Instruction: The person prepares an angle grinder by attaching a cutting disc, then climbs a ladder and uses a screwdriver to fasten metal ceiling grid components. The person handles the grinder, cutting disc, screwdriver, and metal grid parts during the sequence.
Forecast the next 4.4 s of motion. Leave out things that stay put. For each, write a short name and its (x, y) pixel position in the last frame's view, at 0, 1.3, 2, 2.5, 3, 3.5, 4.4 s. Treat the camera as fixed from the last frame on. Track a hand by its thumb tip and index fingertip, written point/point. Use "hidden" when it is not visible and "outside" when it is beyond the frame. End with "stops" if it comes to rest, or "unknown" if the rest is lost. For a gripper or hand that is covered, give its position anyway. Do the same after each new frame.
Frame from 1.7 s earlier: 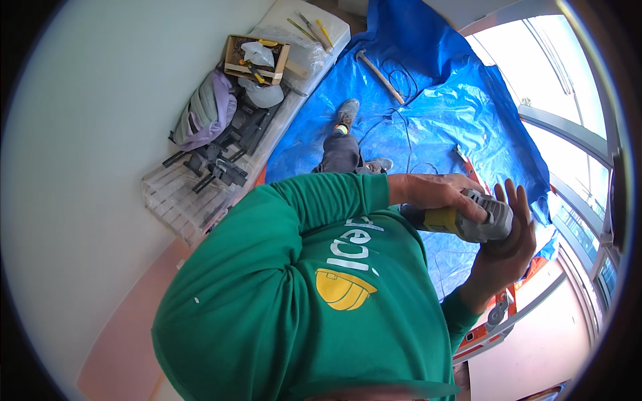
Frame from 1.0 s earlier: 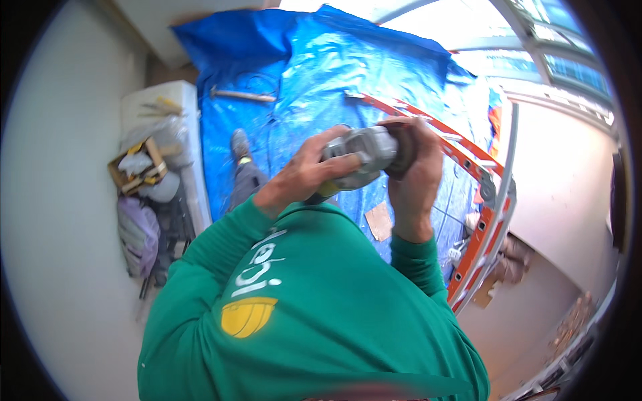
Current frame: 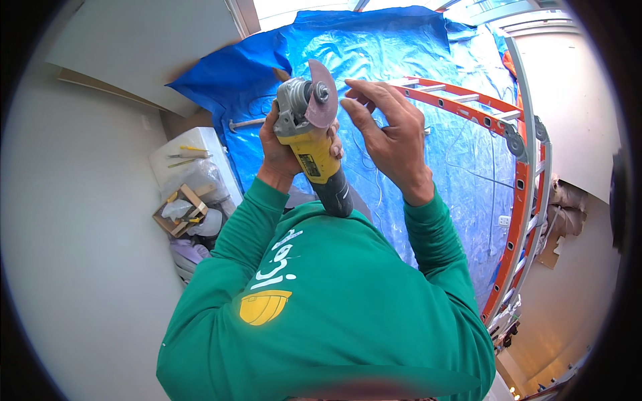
yellow angle grinder: (314, 150) (319, 161) (312, 160) (302, 155) (281, 156) (309, 122) (254, 164)
worn pinkish disc: (321, 93) (319, 94) (309, 92) (292, 97) (271, 93) (282, 65) (212, 127)
metal grinder lock nut: (322, 92) (323, 103) (312, 98) (307, 93) (276, 93) (285, 68) hidden
left hand: (267, 102)/(326, 96) (275, 111)/(325, 106) (268, 110)/(315, 105) (257, 108)/(304, 102) (238, 109)/(281, 102) (256, 95)/(295, 78) (209, 160)/(223, 137)
right hand: (345, 111)/(351, 87) (320, 112)/(326, 95) (312, 109)/(320, 95) (297, 111)/(288, 91) (275, 108)/(284, 85) (297, 73)/(280, 63) (215, 124)/(209, 127)

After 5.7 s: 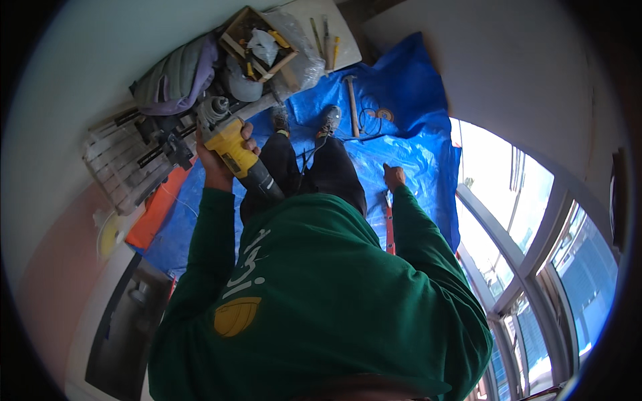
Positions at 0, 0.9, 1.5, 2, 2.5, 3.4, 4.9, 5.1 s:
yellow angle grinder: (235, 150) (223, 175) (220, 179) (213, 171) (205, 153) (200, 158) (207, 155) (209, 157)
black cutting disc: hidden hidden hidden (258, 53) (217, 115) (243, 116) (283, 108) (282, 109)
small white plastic bag: (263, 46) (267, 39) (282, 35) (259, 42) stops
left hand: (197, 123)/(240, 120) (199, 165)/(221, 155) (198, 166)/(219, 158) (188, 156)/(212, 145) (178, 132)/(201, 114) (168, 136)/(202, 118) (179, 124)/(215, 114) (181, 124)/(220, 115)
right hand: (383, 163)/(386, 174) (275, 57)/(273, 53) (271, 54)/(277, 54) (265, 51)/(275, 46) (243, 126)/(224, 118) (255, 111)/(251, 124) (279, 112)/(261, 121) (278, 112)/(261, 122)

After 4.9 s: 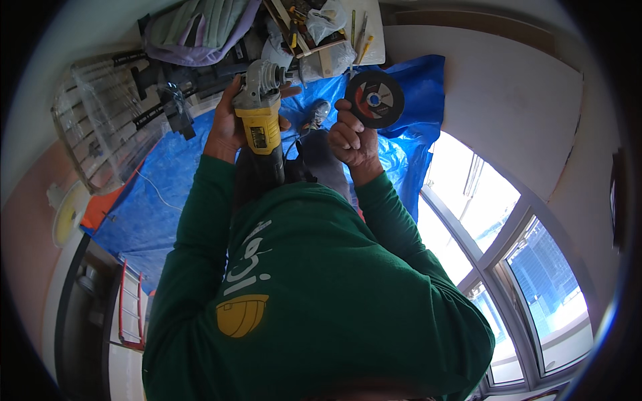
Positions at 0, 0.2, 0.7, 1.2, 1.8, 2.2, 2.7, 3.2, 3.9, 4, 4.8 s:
yellow angle grinder: (261, 124) (263, 126) (250, 124) (256, 126) (252, 125) (246, 152) (255, 150) (264, 142) (288, 63) (290, 57) (300, 45)
black cutting disc: (374, 99) (372, 100) (304, 101) (312, 97) (289, 96) (278, 128) (286, 123) (296, 116) (301, 42) (302, 38) (315, 37)
red-labelled cutting disc: hidden hidden hidden hidden hidden hidden hidden (313, 38) (360, 120) (361, 133) (387, 131)
small white plastic bag: (326, 20) (326, 20) (326, 20) (326, 20) (326, 20) (331, 19) (340, 19) (335, 18) (326, 19) stops
left hand: (233, 76)/(281, 78) (235, 77)/(286, 81) (211, 86)/(258, 87) (222, 84)/(272, 87) (217, 87)/(264, 86) (211, 125)/(254, 118) (221, 126)/(259, 113) (231, 117)/(266, 106) (264, 31)/(291, 39) (270, 24)/(292, 33) (294, 9)/(296, 15)
right hand: (363, 101)/(348, 104) (360, 100)/(347, 105) (326, 107)/(321, 114) (326, 103)/(328, 103) (311, 88)/(310, 98) (308, 36)/(307, 30) (303, 30)/(314, 27) (312, 27)/(324, 29) (371, 117)/(375, 126) (371, 130)/(374, 138) (404, 141)/(397, 143)

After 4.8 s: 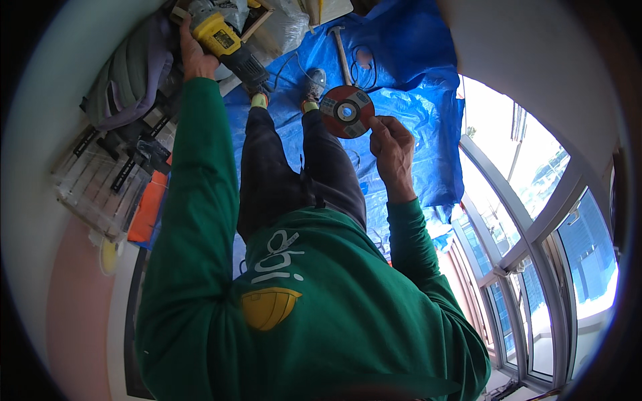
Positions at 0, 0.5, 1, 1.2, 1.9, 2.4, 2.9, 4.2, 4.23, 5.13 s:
yellow angle grinder: (223, 42) (191, 73) (236, 147) (251, 157) (355, 240) (354, 270) (362, 271) (367, 259) (366, 260) (364, 266)
red-labelled cutting disc: (347, 111) (358, 107) (370, 148) (340, 179) (406, 275) (387, 278) (387, 280) (390, 269) (390, 269) (388, 284)
metal grinder lock nut: hidden hidden hidden hidden hidden hidden hidden (355, 294) (360, 297) (389, 293)
left hand: (188, 17)/(205, 14) (145, 60)/(186, 40) (168, 95)/(276, 71) (187, 74)/(333, 77) (414, 214)/(395, 235) (399, 260)/(384, 267) (403, 269)/(379, 272) (405, 261)/(381, 266) (405, 262)/(381, 267) (399, 268)/(377, 275)
right hand: (374, 120)/(368, 123) (388, 119)/(380, 122) (388, 191)/(398, 192) (351, 223)/(345, 229) (401, 288)/(399, 284) (383, 296)/(380, 291) (378, 292)/(375, 289) (351, 297)/(356, 289) (356, 299)/(362, 291) (381, 295)/(396, 295)

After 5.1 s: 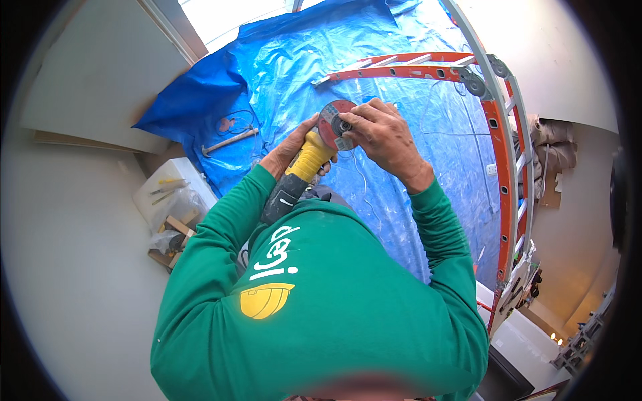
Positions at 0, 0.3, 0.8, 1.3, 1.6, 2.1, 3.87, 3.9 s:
yellow angle grinder: (306, 163) (310, 158) (316, 154) (322, 142) (340, 131) (355, 137) (346, 130) (346, 132)
red-labelled cutting disc: (340, 124) (346, 120) (354, 118) (362, 99) (385, 84) (398, 86) (390, 78) (390, 80)
metal grinder lock nut: (344, 125) (350, 120) (357, 118) (367, 98) (391, 85) (405, 85) (398, 77) (398, 79)
left hand: (316, 111)/(341, 136) (321, 105)/(345, 133) (330, 103)/(352, 130) (334, 86)/(356, 117) (349, 69)/(372, 100) (360, 77)/(381, 95) (348, 67)/(373, 91) (348, 66)/(374, 90)
right hand: (352, 136)/(343, 115) (355, 130)/(354, 110) (360, 130)/(361, 111) (375, 110)/(373, 92) (395, 99)/(401, 68) (407, 99)/(413, 73) (400, 90)/(409, 88) (401, 89)/(409, 86)

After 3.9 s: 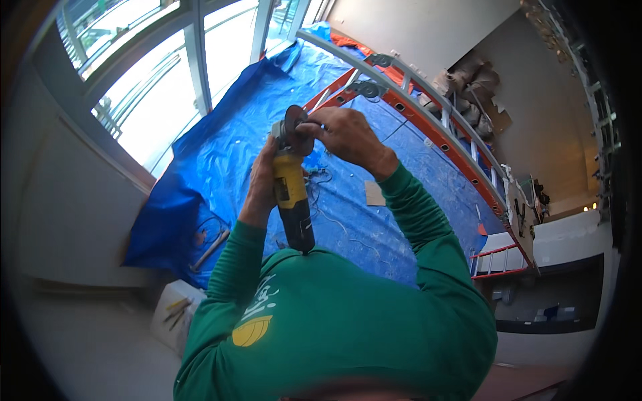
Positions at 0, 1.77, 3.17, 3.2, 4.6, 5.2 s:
yellow angle grinder: (290, 185) (286, 208) (288, 199) (288, 199) (281, 191) (295, 205)
red-labelled cutting disc: (298, 130) (294, 179) (312, 172) (310, 175) hidden hidden
left hand: (266, 138)/(293, 144) (253, 181)/(287, 168) (263, 188)/(296, 158) (262, 188)/(296, 157) (248, 177)/(288, 149) (272, 169)/(298, 145)
right hand: (307, 132)/(312, 126) (304, 200)/(287, 146) (310, 212)/(303, 137) (310, 209)/(305, 135) (306, 195)/(305, 149) (305, 189)/(320, 139)

